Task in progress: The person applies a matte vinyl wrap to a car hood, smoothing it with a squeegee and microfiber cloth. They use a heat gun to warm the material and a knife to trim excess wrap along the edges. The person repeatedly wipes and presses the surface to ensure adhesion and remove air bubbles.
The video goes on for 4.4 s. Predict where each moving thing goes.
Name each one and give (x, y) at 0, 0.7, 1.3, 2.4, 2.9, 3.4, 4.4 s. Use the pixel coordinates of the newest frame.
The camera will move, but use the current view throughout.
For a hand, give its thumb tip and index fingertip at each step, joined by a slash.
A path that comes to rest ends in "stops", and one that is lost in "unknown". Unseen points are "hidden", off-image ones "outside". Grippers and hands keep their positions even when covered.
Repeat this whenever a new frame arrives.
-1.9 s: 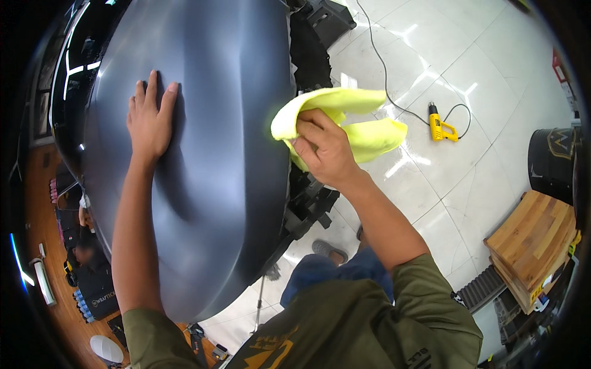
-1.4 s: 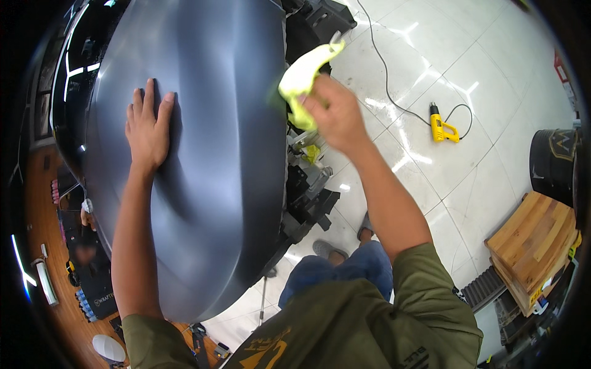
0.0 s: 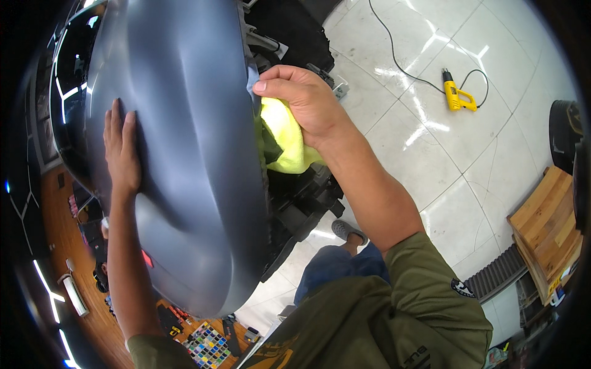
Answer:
neon yellow microfiber cloth: (284, 138) (279, 143) (282, 124) (336, 275) (300, 318) (272, 312) (327, 195)
left hand: (131, 121)/(120, 99) (134, 114)/(116, 99) (139, 112)/(120, 98) (330, 302)/(330, 268) (301, 313)/(304, 298) (181, 297)/(169, 286) (179, 282)/(163, 270)
right hand: (258, 85)/(254, 86) (253, 78)/(245, 92) (264, 122)/(260, 89) (329, 297)/(329, 281) (282, 311)/(284, 300) (254, 294)/(263, 287) (273, 147)/(302, 144)

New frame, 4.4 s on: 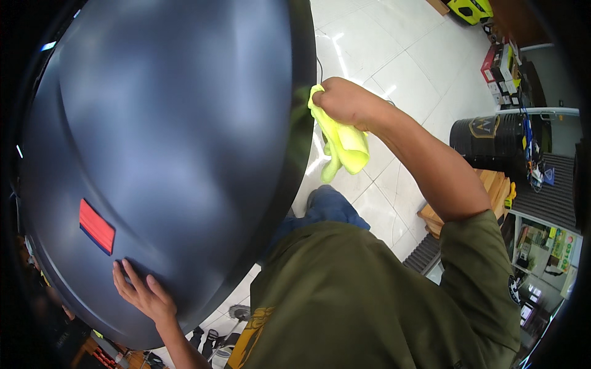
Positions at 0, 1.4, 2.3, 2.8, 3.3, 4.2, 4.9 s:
neon yellow microfiber cloth: (342, 138) (347, 82) (324, 134) (359, 17) (100, 54) (78, 114) outside
red squeegee with blue edge: (97, 227) (129, 276) (244, 291) (349, 148) (79, 62) (96, 106) outside
left hand: (145, 277)/(123, 260) (137, 293)/(121, 286) (217, 282)/(220, 273) (344, 104)/(299, 83) (65, 56)/(66, 67) (46, 100)/(35, 109) outside
right hand: (316, 102)/(321, 109) (329, 47)/(327, 61) (305, 88)/(310, 104) outside (342, 25)/(341, 27) outside/(313, 2) outside

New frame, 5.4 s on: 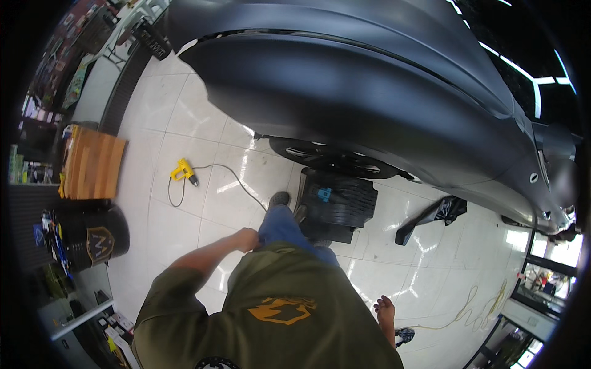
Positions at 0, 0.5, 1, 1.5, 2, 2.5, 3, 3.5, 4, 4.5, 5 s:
slim silver knife: hidden hidden hidden hidden (461, 212) (524, 145) (539, 136) (488, 95) (518, 120) (517, 113) (517, 113)
matte grey vinyl offcut: hidden hidden (522, 120) (522, 120) (522, 120) (513, 119) (520, 109) (505, 97) (518, 118) stops
left hand: (265, 240)/(262, 240) (269, 240)/(273, 235) (272, 228)/(275, 225) (277, 232)/(280, 228) (462, 201)/(463, 192) (512, 107)/(509, 105) (514, 102)/(514, 103) (507, 98)/(508, 96) (511, 103)/(508, 103) (516, 107)/(514, 107) (515, 106)/(514, 107)
right hand: (378, 301)/(378, 298) (365, 282)/(367, 278) (341, 279)/(344, 275) (379, 278)/(379, 275) (454, 219)/(448, 201) (518, 137)/(508, 142) (528, 121)/(524, 127) (493, 111)/(502, 106) (515, 140)/(520, 134) (516, 129)/(519, 129) (515, 126)/(516, 129)

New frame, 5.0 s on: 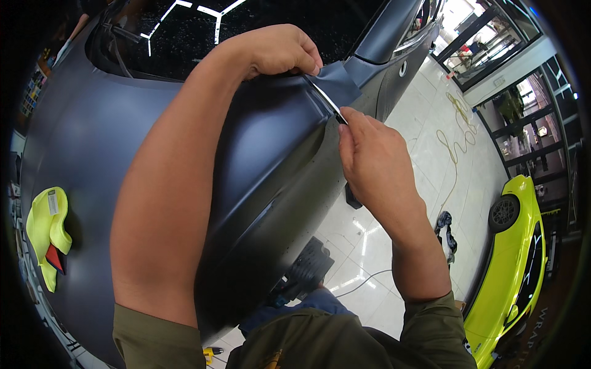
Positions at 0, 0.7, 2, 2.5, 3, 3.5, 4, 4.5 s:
slim silver knife: (327, 100) (325, 100) (336, 124) (339, 138) (331, 142) (376, 166) hidden hidden
matte grey vinyl offcut: (338, 81) (335, 80) (338, 78) (348, 87) (355, 91) (429, 57) (256, 356) hidden
left hand: (314, 73)/(314, 73) (314, 72)/(311, 71) (336, 65)/(328, 74) (370, 78)/(357, 87) (379, 84)/(365, 92) (449, 40)/(436, 48) (259, 358)/(252, 355) outside/(250, 367)
right hand: (344, 127)/(349, 124) (339, 128)/(346, 132) (346, 151)/(350, 139) (345, 165)/(349, 154) (330, 169)/(334, 161) (366, 190)/(368, 178) (367, 272)/(364, 261) (346, 311)/(349, 304)

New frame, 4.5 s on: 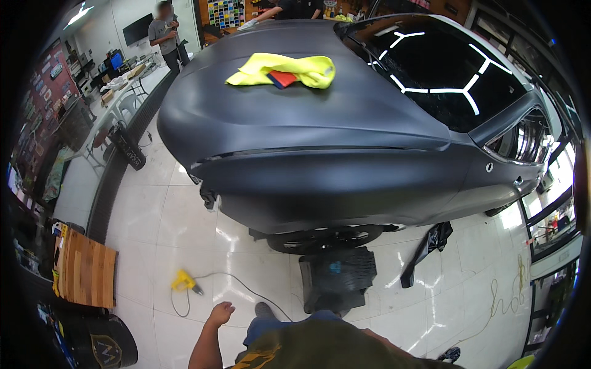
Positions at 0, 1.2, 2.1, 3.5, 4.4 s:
neon yellow microfiber cloth: (282, 68) (282, 68) (360, 56) (286, 320) (241, 269)
matte grey car hood: (277, 83) (277, 83) (272, 92) (252, 79) (246, 113)
left hand: (232, 310)/(231, 306) (144, 145)/(157, 146) (189, 128)/(199, 125) (173, 131)/(182, 125) (164, 134)/(170, 138)
right hand: (356, 331)/(361, 331) (248, 140)/(254, 132) (379, 45)/(395, 46) (325, 348)/(329, 348) (252, 288)/(262, 283)

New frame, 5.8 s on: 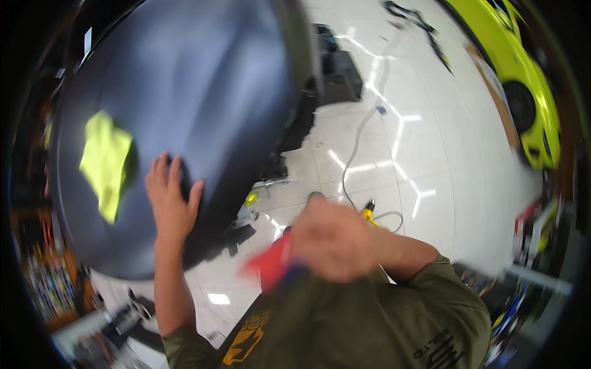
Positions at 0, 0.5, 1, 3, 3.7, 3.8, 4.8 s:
neon yellow microfiber cloth: (105, 162) (105, 162) hidden (170, 338) (172, 186) (184, 170) (231, 146)
red squeegee with blue edge: (274, 265) (285, 347) stops
yellow heat gun: (368, 215) (368, 215) (369, 223) (297, 284) (372, 212) (376, 197) (359, 168)
left hand: (197, 177)/(178, 154) (204, 156)/(187, 135) (92, 148)/(83, 140) (158, 344)/(161, 332) (205, 179)/(201, 162) (225, 159)/(218, 140) (251, 145)/(251, 121)
right hand: (312, 244)/(301, 235) (400, 244)/(405, 229) (368, 235)/(369, 230) (291, 355)/(292, 335) (379, 262)/(360, 260) (385, 245)/(367, 245) (388, 205)/(374, 208)

